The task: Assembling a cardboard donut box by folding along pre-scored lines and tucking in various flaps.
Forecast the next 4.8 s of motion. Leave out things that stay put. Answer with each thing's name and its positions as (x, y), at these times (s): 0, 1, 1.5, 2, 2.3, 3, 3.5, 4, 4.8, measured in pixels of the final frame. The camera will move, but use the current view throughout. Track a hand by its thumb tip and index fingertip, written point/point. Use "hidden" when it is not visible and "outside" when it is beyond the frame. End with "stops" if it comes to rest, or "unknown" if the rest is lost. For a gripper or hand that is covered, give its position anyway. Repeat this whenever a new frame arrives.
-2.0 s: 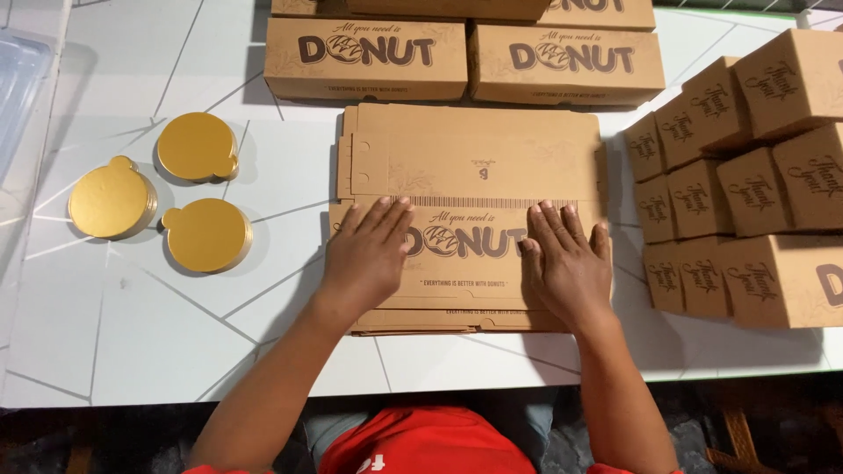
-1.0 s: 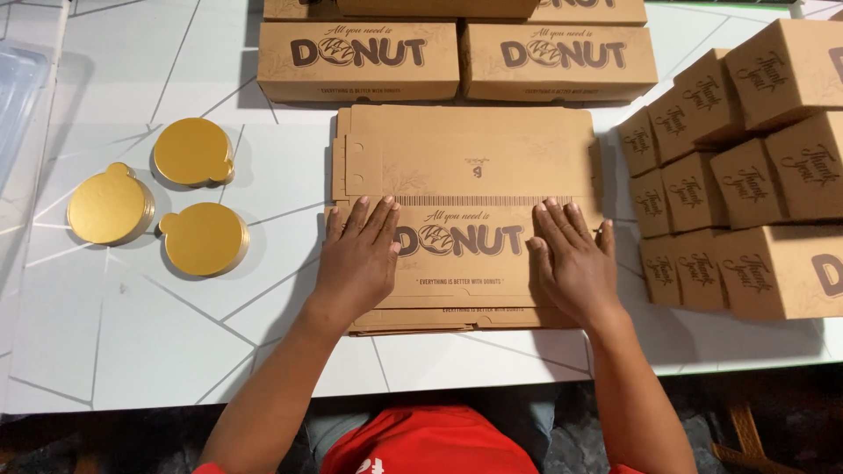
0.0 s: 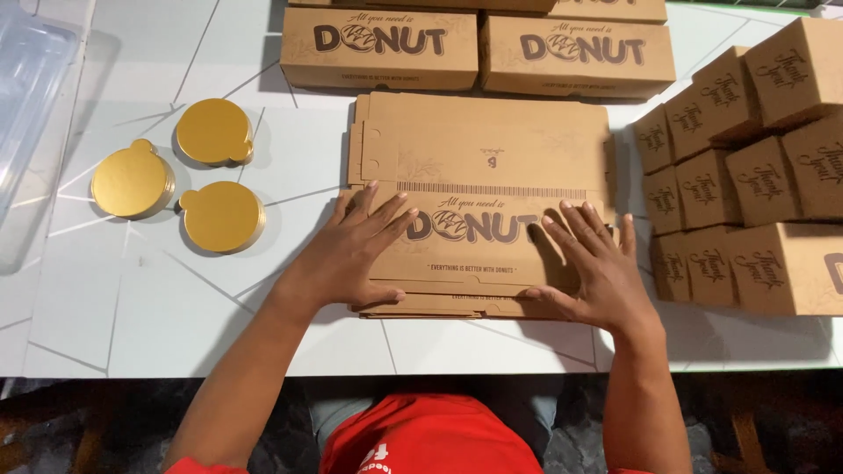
flat brown cardboard donut box blank: (474, 242) (477, 195) (468, 213) (471, 217) (473, 212) (475, 198) stops
left hand: (402, 301)/(415, 215) (406, 98)/(411, 84) (445, 198)/(433, 145) (460, 282)/(460, 214) (457, 264)/(461, 207) (474, 289)/(465, 227) stops
right hand: (531, 292)/(543, 220) (536, 282)/(523, 277) (523, 324)/(523, 319) (569, 313)/(613, 294) (597, 301)/(618, 291) (541, 305)/(558, 267) (544, 312)/(562, 272) (545, 311)/(562, 273) (558, 283)/(602, 259)

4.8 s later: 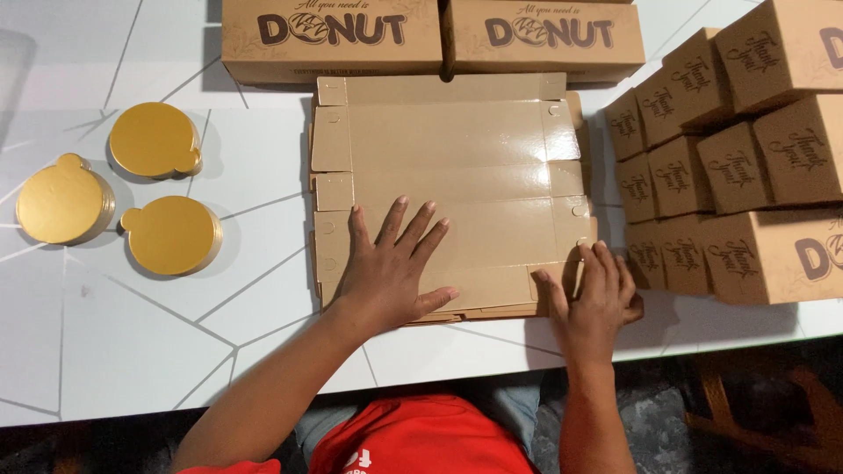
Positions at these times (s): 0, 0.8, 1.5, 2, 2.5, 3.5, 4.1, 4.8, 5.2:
right hand: (540, 276)/(583, 250) (538, 273)/(547, 243) (524, 239)/(530, 202) (524, 260)/(529, 224) (523, 271)/(527, 236) (529, 231)/(545, 201) (524, 223)/(570, 175) (525, 229)/(529, 197) (516, 210)/(524, 174)

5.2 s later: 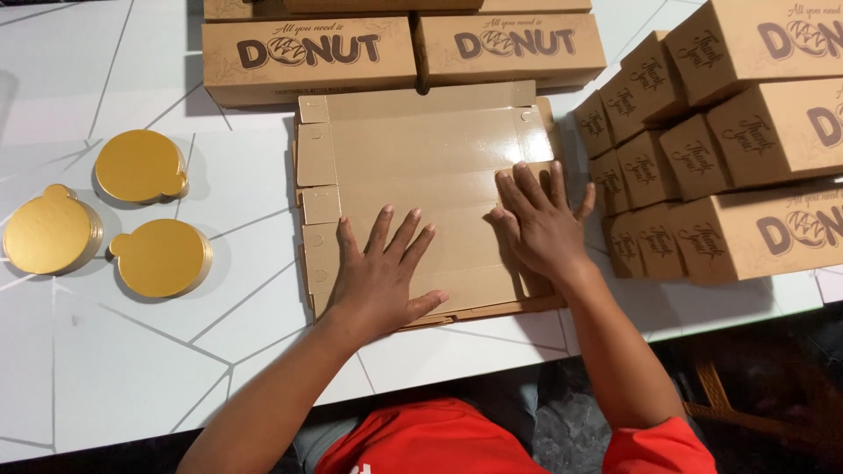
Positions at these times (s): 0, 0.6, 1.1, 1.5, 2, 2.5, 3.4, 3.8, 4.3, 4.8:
right hand: (497, 213)/(503, 178) (523, 230)/(520, 207) (507, 218)/(550, 151) (531, 152)/(533, 127) (517, 131)/(528, 95) (513, 165)/(504, 142) (500, 162)/(501, 130) (515, 176)/(506, 147) (498, 168)/(497, 135) (497, 154)/(508, 120)

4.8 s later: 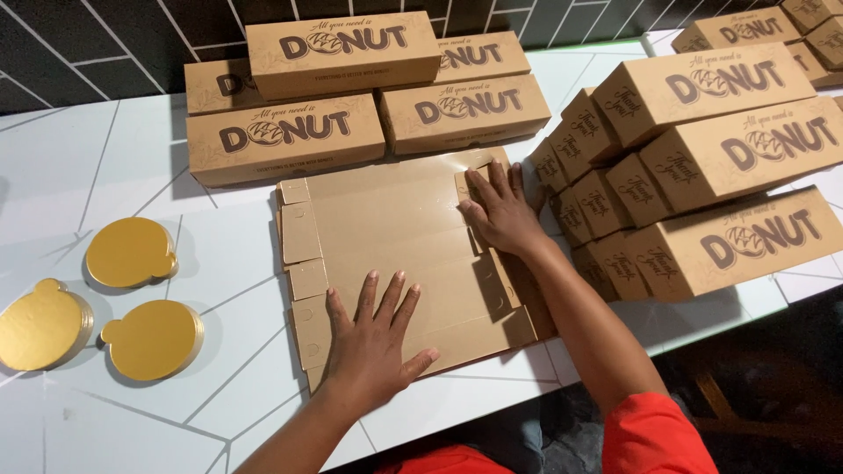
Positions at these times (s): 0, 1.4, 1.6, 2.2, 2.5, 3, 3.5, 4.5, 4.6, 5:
left hand: (435, 350)/(415, 287) (437, 351)/(415, 287) (437, 351)/(414, 293) (355, 269)/(329, 242) (331, 224)/(290, 204) (335, 218)/(321, 193) stops
right hand: (465, 204)/(471, 172) (464, 198)/(459, 176) (458, 194)/(458, 170) stops

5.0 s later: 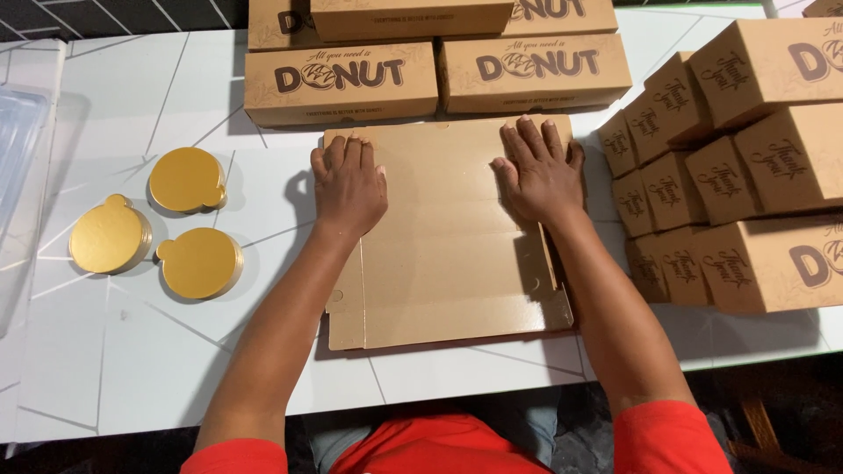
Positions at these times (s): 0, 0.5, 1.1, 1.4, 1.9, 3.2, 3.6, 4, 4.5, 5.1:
left hand: (379, 169)/(367, 147) (369, 172)/(367, 153) (359, 195)/(311, 159) (361, 205)/(317, 173) (371, 194)/(369, 175) (365, 195)/(367, 184) (366, 194)/(368, 183) (363, 184)/(364, 173) (363, 183)/(364, 174) (353, 245)/(331, 218)

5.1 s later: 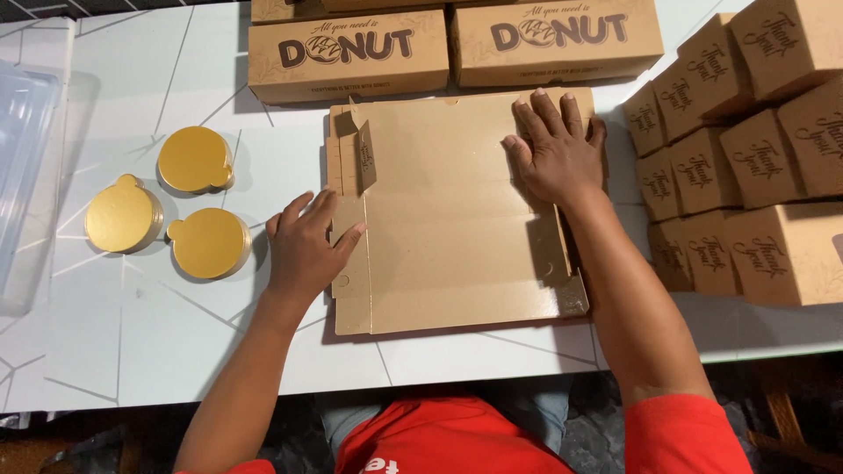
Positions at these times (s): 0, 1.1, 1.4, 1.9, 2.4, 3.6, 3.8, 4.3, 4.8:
left hand: (361, 225)/(339, 198) (370, 237)/(379, 220) (368, 226)/(380, 212) (369, 221)/(380, 207) (371, 221)/(381, 205) (374, 238)/(384, 218) (372, 222)/(382, 203) stops

